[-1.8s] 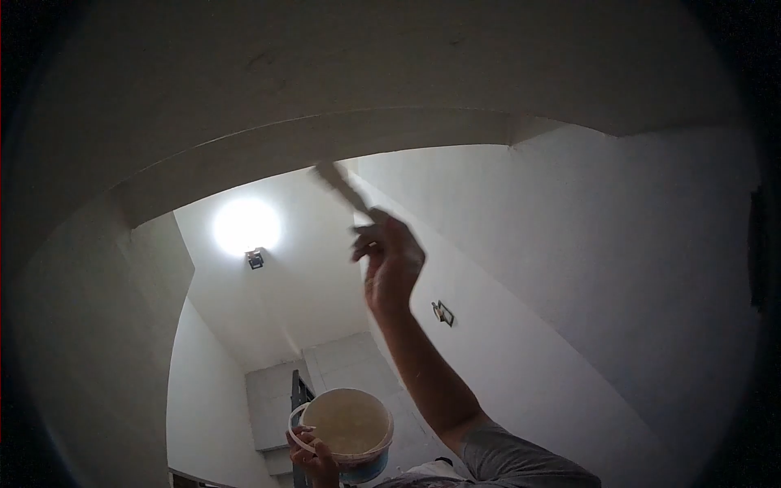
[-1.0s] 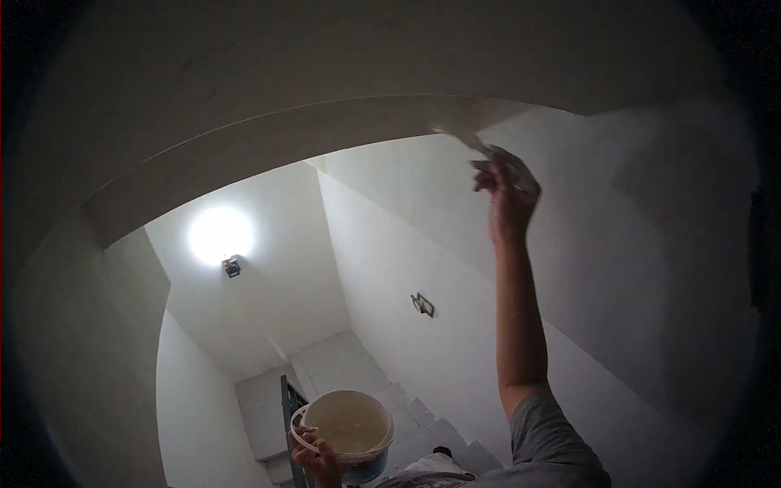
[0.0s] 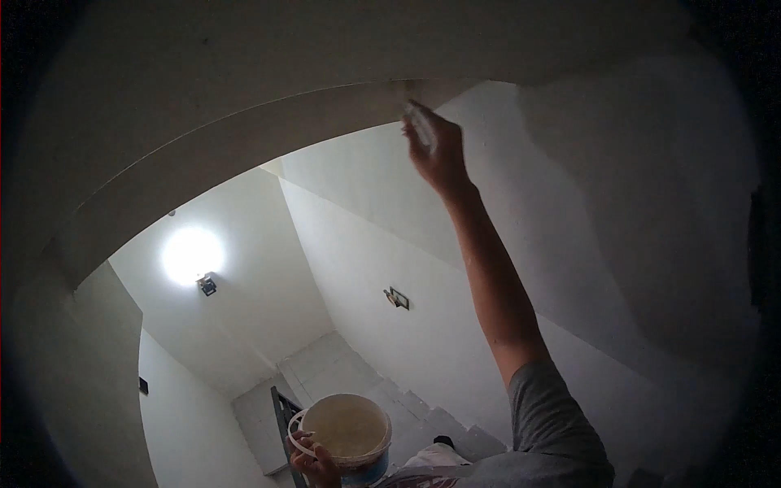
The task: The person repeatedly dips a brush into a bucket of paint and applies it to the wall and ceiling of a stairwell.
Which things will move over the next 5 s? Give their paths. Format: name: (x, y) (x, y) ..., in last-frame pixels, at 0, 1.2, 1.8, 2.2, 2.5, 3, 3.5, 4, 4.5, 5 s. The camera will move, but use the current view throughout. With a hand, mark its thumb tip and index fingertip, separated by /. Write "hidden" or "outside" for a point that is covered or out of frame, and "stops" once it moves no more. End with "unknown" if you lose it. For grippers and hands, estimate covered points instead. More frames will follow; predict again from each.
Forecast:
plastic paint bucket: (345, 437) (346, 431) (352, 431) (361, 431) (355, 437) (361, 437) (359, 435) (357, 437) (363, 436) (358, 440)
paintbrush: (415, 117) (408, 124) (412, 110) (411, 120) (432, 134) (437, 130) (395, 149) (433, 127) (349, 176) (355, 172)
left hand: (316, 447)/(312, 442) (320, 436)/(308, 439) (325, 434)/(324, 436) (337, 437)/(330, 441) (328, 441)/(326, 447) (342, 442)/(328, 434) (332, 439)/(336, 446) (331, 442)/(333, 450) (338, 439)/(340, 446) (333, 442)/(327, 449)
right hand: (411, 121)/(413, 100) (402, 118)/(396, 118) (398, 107)/(394, 109) (401, 128)/(397, 128) (434, 136)/(422, 143) (431, 124)/(423, 130) (405, 139)/(399, 149) (430, 123)/(421, 128) (369, 168)/(362, 178) (355, 173)/(349, 177)

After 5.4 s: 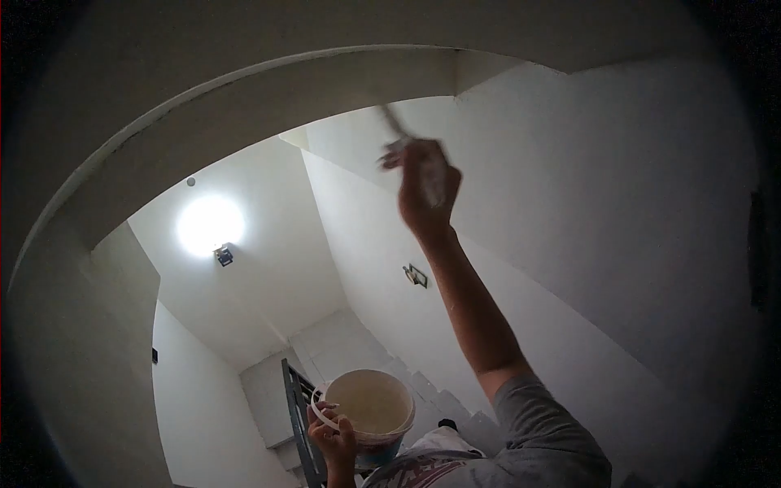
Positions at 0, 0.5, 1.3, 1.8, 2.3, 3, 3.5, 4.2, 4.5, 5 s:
plastic paint bucket: (370, 415) (358, 418) (333, 424) (329, 420) (349, 425) (339, 444) (348, 454) (357, 473) (342, 460) (320, 482)
paintbrush: (405, 138) (376, 143) (285, 136) (215, 307) (293, 371) (360, 413) (358, 410) (370, 434) (366, 424) (329, 442)
left hand: (343, 416)/(342, 427) (335, 424)/(320, 428) (315, 424)/(317, 434) (311, 425)/(314, 434) (364, 427)/(355, 430) (345, 463)/(350, 475) (356, 475)/(361, 482) outside (346, 483)/(318, 487) outside
right hand: (393, 152)/(388, 155) (353, 152)/(347, 153) (264, 145)/(264, 127) (223, 324)/(217, 317) (358, 428)/(354, 421) (358, 395)/(364, 410) (355, 381)/(361, 400) (364, 408)/(363, 420) (390, 416)/(378, 415) (333, 412)/(340, 427)

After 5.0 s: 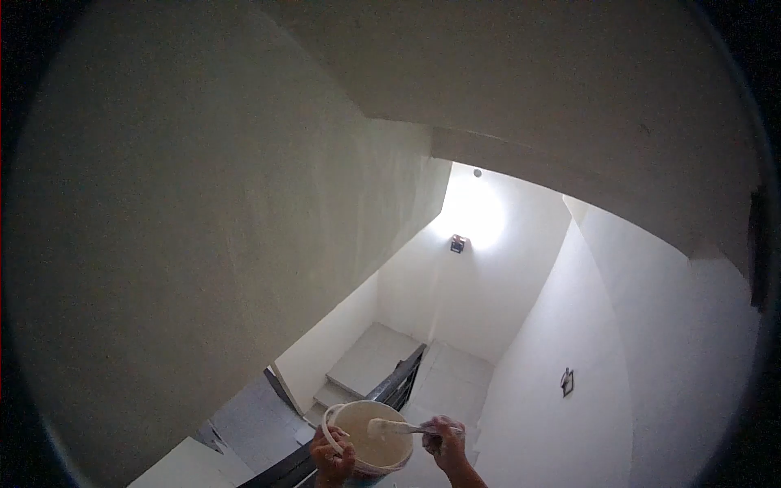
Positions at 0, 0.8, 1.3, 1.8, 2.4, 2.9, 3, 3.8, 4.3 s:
plastic paint bucket: (370, 439) (368, 459) (363, 457) (385, 436) (369, 433) (358, 438) (363, 439) (410, 461) outside
paintbrush: (409, 428) (408, 459) (398, 469) (412, 462) (391, 458) (387, 455) (393, 451) (449, 462) outside
left hand: (348, 442)/(345, 446) (344, 459)/(336, 465) (339, 456)/(332, 463) (364, 441)/(357, 440) (347, 430)/(341, 436) (336, 432)/(330, 438) (340, 435)/(334, 441) (385, 442)/(379, 452) outside
right hand: (440, 418)/(427, 429) (420, 451)/(423, 464) (407, 463)/(410, 474) (425, 458)/(425, 468) (409, 458)/(404, 467) (415, 453)/(406, 463) (427, 447)/(411, 454) (486, 461)/(462, 466) outside

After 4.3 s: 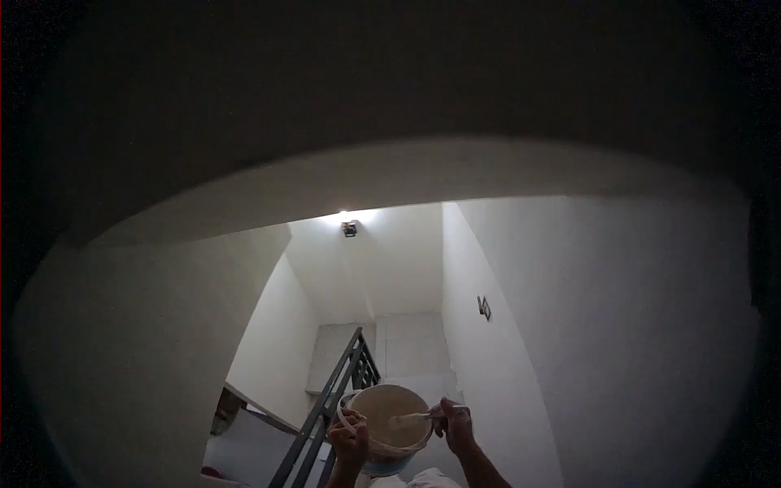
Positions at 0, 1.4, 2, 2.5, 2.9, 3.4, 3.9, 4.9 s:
plastic paint bucket: (388, 427) (272, 454) (266, 451) (274, 461) (273, 460) stops
paintbrush: (427, 415) (291, 424) (302, 404) (206, 286) (179, 274) (199, 271) (197, 249) (171, 272)
left hand: (362, 421)/(363, 428) (237, 449)/(247, 462) (232, 445)/(244, 449) (255, 455)/(261, 461) (255, 455)/(258, 461) (251, 457)/(253, 465) stops
right hand: (441, 401)/(431, 416) (318, 433)/(308, 422) (325, 422)/(316, 407) (215, 305)/(218, 292) (188, 292)/(194, 276) (213, 289)/(205, 275) (215, 281)/(189, 253) (195, 305)/(168, 283)

